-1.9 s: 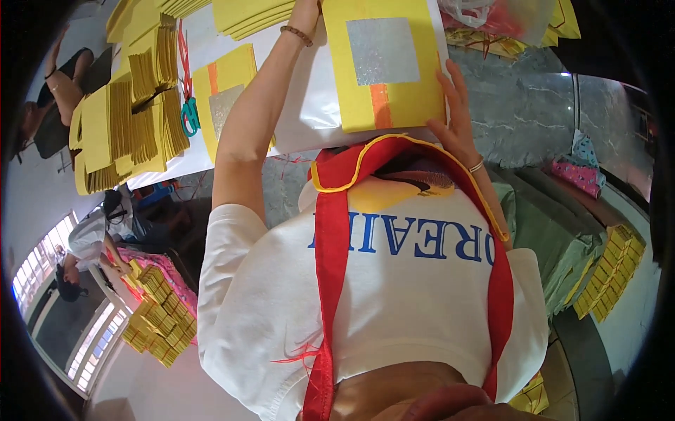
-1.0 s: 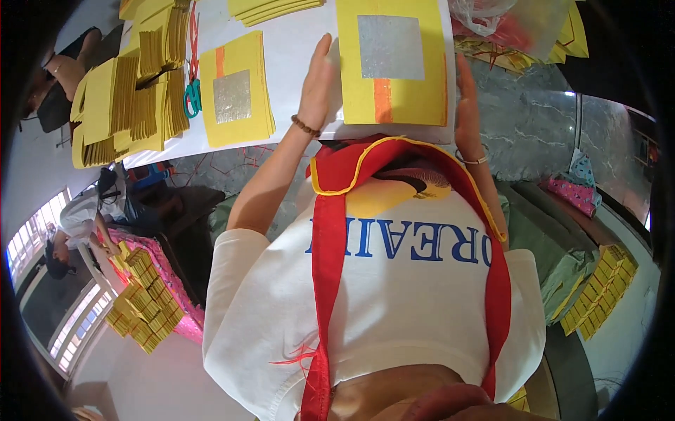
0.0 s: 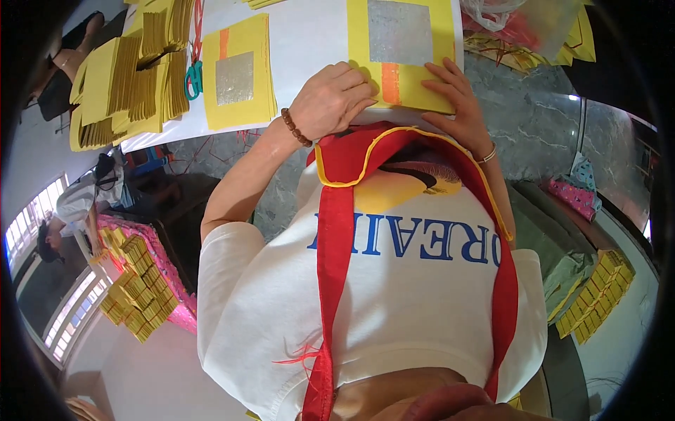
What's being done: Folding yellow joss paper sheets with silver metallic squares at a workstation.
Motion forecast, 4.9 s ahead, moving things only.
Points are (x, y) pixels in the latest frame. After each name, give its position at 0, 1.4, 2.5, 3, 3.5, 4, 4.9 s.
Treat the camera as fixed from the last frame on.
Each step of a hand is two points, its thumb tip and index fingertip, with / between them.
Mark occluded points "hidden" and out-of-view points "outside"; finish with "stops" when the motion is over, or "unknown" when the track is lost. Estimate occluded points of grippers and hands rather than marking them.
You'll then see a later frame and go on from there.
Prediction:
yellow joss paper sheets with silver square: (401, 40) (401, 37) (400, 37) (401, 36) (408, 67) (398, 68) (398, 49)
left hand: (370, 104)/(372, 92) (370, 86)/(367, 80) (369, 100)/(380, 87) (355, 76)/(371, 47) (351, 90)/(377, 78) (353, 94)/(361, 84) (360, 47)/(349, 58)
right hand: (425, 113)/(425, 84) (435, 103)/(431, 84) (439, 90)/(438, 76) (441, 86)/(438, 73) (440, 95)/(441, 69) (430, 106)/(431, 94) (434, 61)/(439, 52)

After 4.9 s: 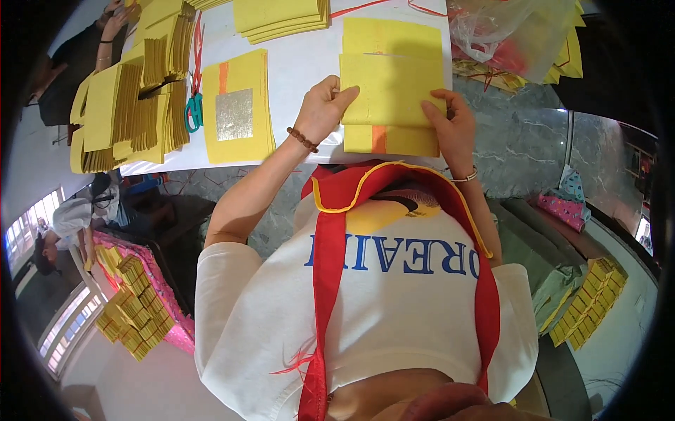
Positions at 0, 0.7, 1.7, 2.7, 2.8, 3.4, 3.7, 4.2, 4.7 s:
yellow joss paper sheets with silver square: (391, 92) (405, 90) (390, 90) (281, 3) (281, 3) (280, 2) (282, 1) stops
left hand: (356, 90)/(346, 101) (403, 112)/(405, 84) (392, 122)/(406, 91) (278, 30)/(294, 3) (279, 33)/(293, 4) (298, 27)/(290, 2) stops
right hand: (425, 104)/(430, 94) (425, 105)/(431, 99) (438, 122)/(430, 100) (456, 119)/(442, 108) (456, 119)/(442, 108) (444, 119)/(440, 107) (441, 117)/(438, 106) (437, 119)/(437, 106) (436, 118)/(435, 105)

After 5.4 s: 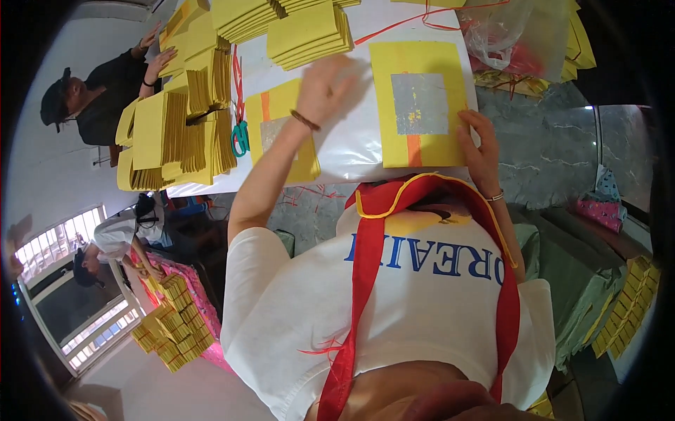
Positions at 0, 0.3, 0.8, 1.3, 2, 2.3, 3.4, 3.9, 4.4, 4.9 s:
yellow joss paper sheets with silver square: (420, 103) (420, 103) (420, 103) (420, 103) (418, 103) (418, 101) (418, 98) (419, 98) (420, 130) (421, 108)
left hand: (356, 80)/(351, 64) (392, 137)/(399, 127) (380, 122)/(378, 99) (399, 163)/(405, 137) (398, 149)/(397, 144) (393, 144)/(392, 142) (392, 134)/(394, 137) (388, 134)/(401, 105) (385, 149)/(402, 138) (389, 128)/(386, 122)
right hand: (461, 130)/(461, 116) (453, 128)/(453, 115) (457, 124)/(454, 112) (458, 121)/(452, 111) (481, 112)/(454, 107) (480, 112)/(452, 109) (462, 126)/(455, 113) (456, 135)/(455, 122) (453, 162)/(449, 148) (455, 123)/(455, 106)

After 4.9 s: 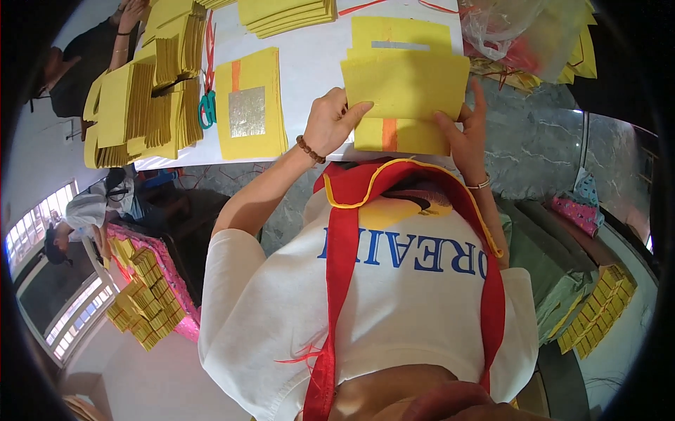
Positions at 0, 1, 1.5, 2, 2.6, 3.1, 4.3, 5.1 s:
yellow joss paper sheets with silver square: (405, 88) (401, 84) (401, 84) (402, 86) (401, 83) outside outside (274, 26)
left hand: (368, 106)/(364, 99) (363, 95)/(343, 59) (410, 100)/(410, 74) (409, 103)/(411, 77) (401, 108)/(410, 77) outside (286, 21)/outside (379, 148)/(395, 110)
right hand: (441, 110)/(443, 91) (436, 97)/(438, 88) (435, 98)/(438, 89) (406, 134)/(418, 100) (477, 97)/(459, 82) (478, 106)/(469, 96) (452, 115)/(454, 102) (450, 106)/(445, 97)

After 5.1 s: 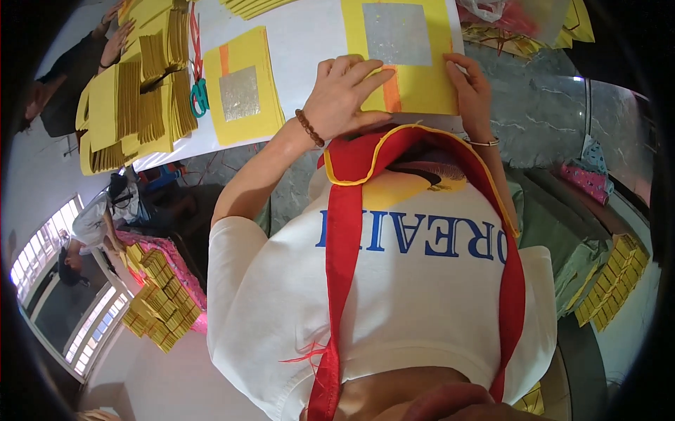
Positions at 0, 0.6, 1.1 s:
left hand: (380, 114)/(393, 72) (380, 88)/(375, 85) (377, 85)/(376, 86)

